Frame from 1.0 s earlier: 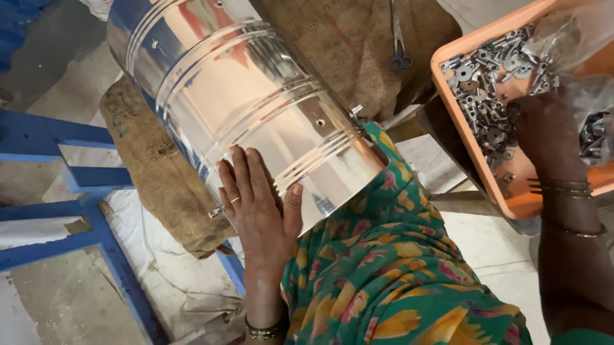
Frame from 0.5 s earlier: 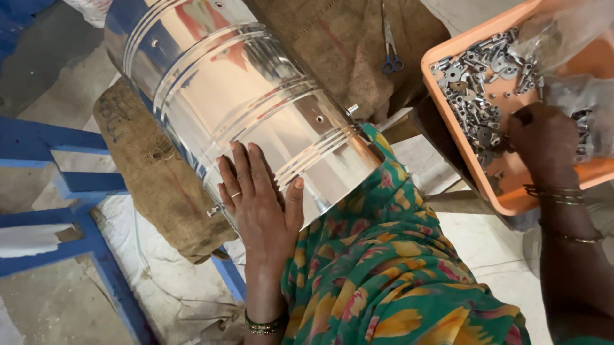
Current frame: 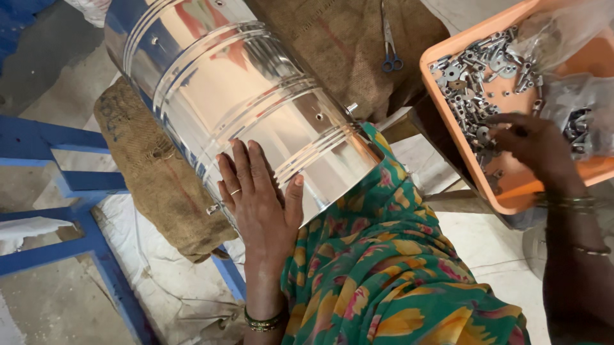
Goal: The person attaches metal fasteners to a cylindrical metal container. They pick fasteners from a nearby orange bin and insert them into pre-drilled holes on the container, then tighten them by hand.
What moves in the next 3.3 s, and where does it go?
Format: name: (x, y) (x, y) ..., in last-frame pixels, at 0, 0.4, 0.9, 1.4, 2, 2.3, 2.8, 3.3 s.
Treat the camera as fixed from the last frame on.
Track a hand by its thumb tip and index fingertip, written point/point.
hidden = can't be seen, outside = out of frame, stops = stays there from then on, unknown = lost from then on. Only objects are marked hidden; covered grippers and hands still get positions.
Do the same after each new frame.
shiny cylindrical steel container: (245, 102) (241, 109) (230, 119) (199, 147) (175, 163) stops
round metal washer: hidden hidden hidden (352, 147) (258, 176) (258, 175) (274, 175) (268, 163)
small metal bolt: hidden hidden hidden hidden (301, 151) (293, 158) (286, 169) (284, 154)
left hand: (299, 176)/(250, 144) (299, 175)/(250, 144) (303, 173)/(252, 143) (306, 196)/(295, 170) (260, 187)/(252, 162) (264, 186)/(253, 165) (276, 187)/(261, 165) (266, 184)/(241, 156)
right hand: (501, 136)/(499, 124) (487, 128)/(501, 128) (502, 117)/(512, 120) (368, 151)/(363, 148) (313, 152)/(302, 140) (307, 161)/(301, 152) (296, 173)/(293, 164) (292, 154)/(286, 144)

